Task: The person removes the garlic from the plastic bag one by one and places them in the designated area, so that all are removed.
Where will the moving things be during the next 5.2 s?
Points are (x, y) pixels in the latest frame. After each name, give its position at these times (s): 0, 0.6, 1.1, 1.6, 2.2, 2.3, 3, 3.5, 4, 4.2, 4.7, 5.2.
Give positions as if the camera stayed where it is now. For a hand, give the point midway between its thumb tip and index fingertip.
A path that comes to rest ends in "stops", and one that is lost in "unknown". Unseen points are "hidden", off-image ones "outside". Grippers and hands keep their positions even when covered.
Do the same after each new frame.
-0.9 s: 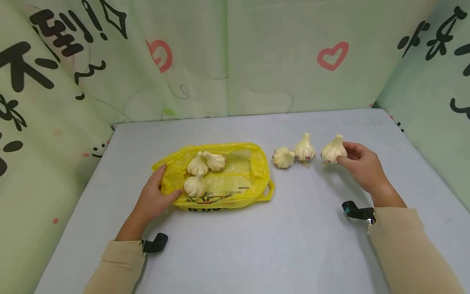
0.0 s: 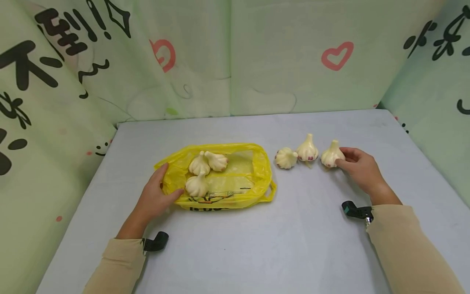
right hand: (341, 153) (342, 149) (337, 150) (338, 150) (341, 148) (344, 146) (325, 137) (284, 139) (241, 159) (230, 164) (212, 174) (208, 180)

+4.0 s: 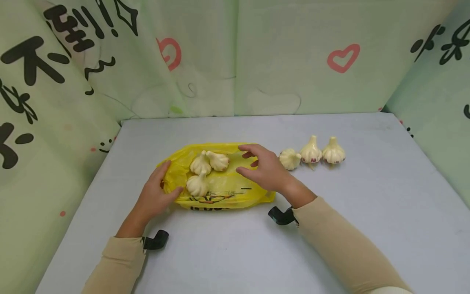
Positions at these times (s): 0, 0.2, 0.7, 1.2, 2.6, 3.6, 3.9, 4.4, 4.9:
white garlic bulb: (198, 185) (198, 185) (198, 185) (200, 185) (215, 170) (237, 163) (249, 163) (272, 168) (290, 173)
right hand: (244, 159) (233, 164) (215, 174) (210, 180) (223, 168) (246, 160) (260, 162) (283, 166) (299, 172)

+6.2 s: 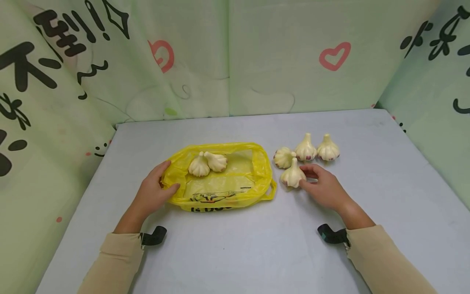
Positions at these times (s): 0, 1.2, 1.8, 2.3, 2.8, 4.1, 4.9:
right hand: (304, 173) (301, 175) (303, 173) (307, 169) (303, 161) (228, 166) (224, 162)

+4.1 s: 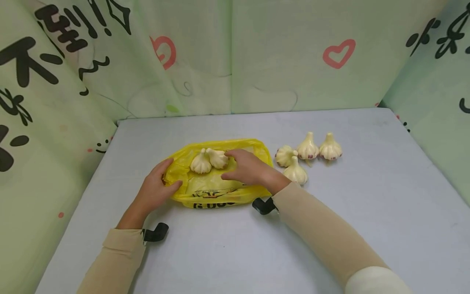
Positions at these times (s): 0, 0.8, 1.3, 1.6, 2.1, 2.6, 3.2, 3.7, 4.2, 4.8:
white garlic bulb: (218, 158) (217, 159) (217, 162) (218, 163) (218, 161) (222, 154) (249, 145) (285, 146) (310, 145) (325, 153)
right hand: (229, 164) (226, 160) (225, 161) (223, 162) (225, 161) (228, 154) (256, 145) (292, 146) (317, 146) (331, 153)

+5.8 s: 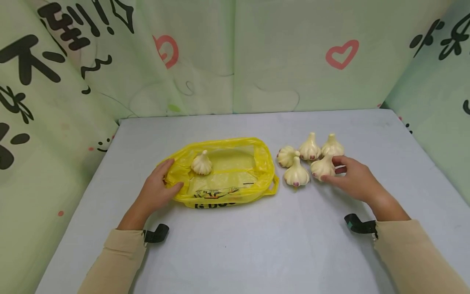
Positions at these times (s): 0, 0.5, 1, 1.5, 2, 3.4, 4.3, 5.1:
right hand: (329, 168) (326, 168) (326, 166) (325, 165) (326, 163) (289, 154) (223, 163) (210, 164)

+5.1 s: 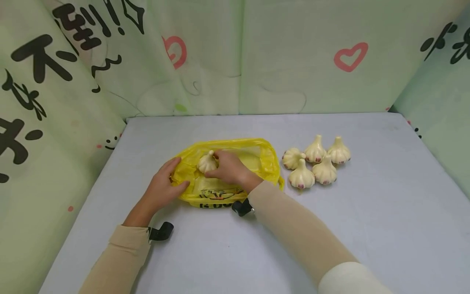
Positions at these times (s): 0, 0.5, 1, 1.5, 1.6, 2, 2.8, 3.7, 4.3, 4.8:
white garlic bulb: (208, 163) (208, 163) (211, 161) (217, 160) (219, 159) (228, 153) (250, 149) (290, 144) (326, 143) (341, 144)
right hand: (215, 164) (213, 163) (218, 161) (225, 158) (226, 157) (235, 152) (258, 149) (300, 144) (335, 143) (350, 144)

